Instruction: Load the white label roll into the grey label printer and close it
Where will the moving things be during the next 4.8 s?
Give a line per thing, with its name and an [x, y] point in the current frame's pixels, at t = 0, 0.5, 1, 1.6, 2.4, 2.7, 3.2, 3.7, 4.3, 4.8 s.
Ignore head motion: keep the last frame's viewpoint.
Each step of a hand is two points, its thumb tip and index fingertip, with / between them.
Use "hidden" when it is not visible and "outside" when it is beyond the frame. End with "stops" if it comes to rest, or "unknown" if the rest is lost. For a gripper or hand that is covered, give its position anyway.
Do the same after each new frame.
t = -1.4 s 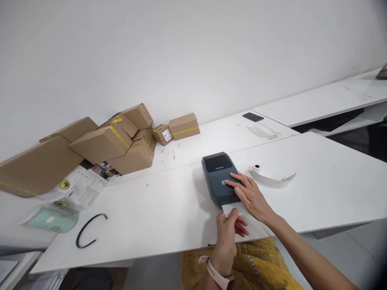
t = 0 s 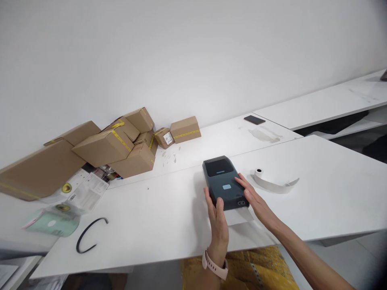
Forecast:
grey label printer: [225, 184] [225, 181] [222, 178] stops
wide white label roll: hidden hidden [220, 177] [219, 177] [233, 173] [260, 173] [246, 171] [263, 178] [251, 174] [251, 174]
left hand: [217, 198]/[206, 188] [209, 191]/[201, 181] [209, 173]/[205, 169] [207, 174]/[201, 169] unknown
right hand: [243, 190]/[235, 178] [240, 181]/[234, 166] [214, 125]/[213, 127] [223, 184]/[211, 171] [238, 183]/[223, 166] [264, 179]/[248, 164] [251, 178]/[239, 164] [272, 183]/[253, 170] [262, 177]/[249, 162] [260, 150]/[257, 149]

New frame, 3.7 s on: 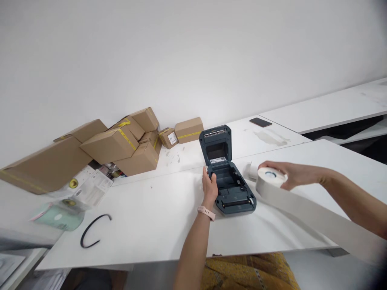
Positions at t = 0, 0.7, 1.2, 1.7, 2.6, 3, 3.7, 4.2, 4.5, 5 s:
wide white label roll: [271, 180] [257, 176] stops
small narrow white label roll: hidden hidden hidden hidden [263, 166] [261, 165] [223, 178] stops
right hand: [280, 186]/[261, 172] [269, 180]/[256, 164] [266, 152]/[263, 151] [273, 169]/[266, 166] [262, 170]/[260, 168] [252, 173]/[245, 166] [227, 182]/[224, 183] [226, 183]/[223, 181] [228, 180]/[224, 180] [226, 184]/[224, 182]

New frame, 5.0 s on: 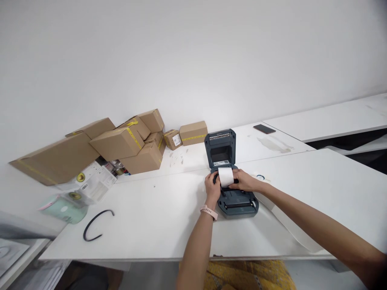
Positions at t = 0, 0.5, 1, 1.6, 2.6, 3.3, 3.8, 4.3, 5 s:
grey label printer: [229, 181] [229, 181] [229, 180] [230, 181] [233, 181] [235, 186] stops
small narrow white label roll: [226, 178] [226, 177] [229, 184] stops
left hand: [218, 177]/[218, 173] [220, 177]/[219, 173] [220, 176]/[221, 172] [222, 180]/[219, 172] [243, 223]/[252, 221] [242, 225]/[250, 223] [246, 229]/[249, 224] unknown
right hand: [230, 186]/[227, 184] [231, 181]/[230, 183] [240, 196]/[236, 196] [246, 214]/[236, 208] [243, 130]/[237, 125] [258, 201]/[249, 189] [253, 202]/[248, 199] [251, 195]/[251, 186] [255, 199]/[249, 186]

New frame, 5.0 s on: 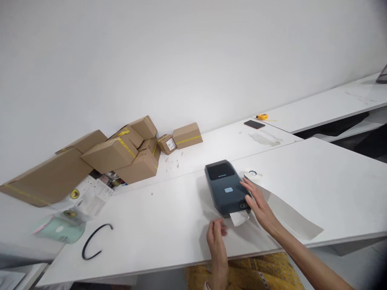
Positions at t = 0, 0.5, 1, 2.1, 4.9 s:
grey label printer: [227, 188] [227, 189] [225, 186] [227, 183] [225, 179]
left hand: [218, 217]/[223, 218] [243, 214]/[250, 227] [216, 219]/[225, 228] [205, 178]/[203, 173] [211, 177]/[199, 170]
right hand: [246, 196]/[240, 183] [247, 194]/[234, 188] [233, 200]/[226, 190] [224, 151]/[222, 140] [255, 183]/[250, 170]

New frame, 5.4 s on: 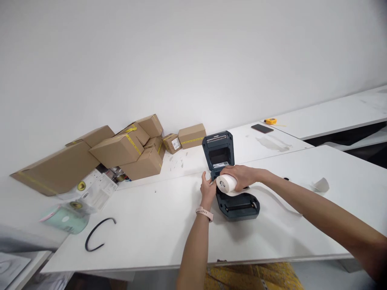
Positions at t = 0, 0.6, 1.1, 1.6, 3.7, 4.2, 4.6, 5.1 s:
left hand: [217, 179]/[205, 172] [217, 179]/[205, 171] [218, 179]/[209, 172] [218, 180]/[215, 176] unknown
right hand: [237, 190]/[222, 178] [233, 190]/[223, 177] [229, 192]/[223, 177] [230, 191]/[220, 176] [265, 186]/[266, 185] [230, 134]/[224, 136] [254, 197]/[244, 183] [254, 205]/[247, 197]

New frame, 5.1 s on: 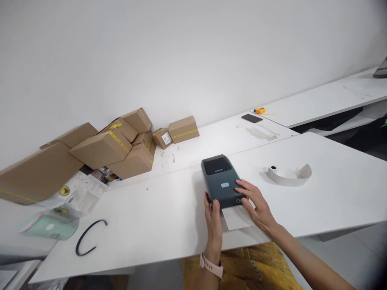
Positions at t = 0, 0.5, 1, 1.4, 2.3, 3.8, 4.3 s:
left hand: [216, 200]/[207, 190] [215, 192]/[206, 185] [215, 193]/[208, 185] [220, 221]/[225, 219] [231, 222]/[247, 243] [214, 206]/[207, 196] [215, 206]/[205, 194]
right hand: [242, 197]/[235, 190] [238, 187]/[237, 178] [238, 186]/[238, 177] [238, 190]/[226, 187] [234, 193]/[224, 187] [242, 194]/[241, 179] [240, 194]/[241, 177]

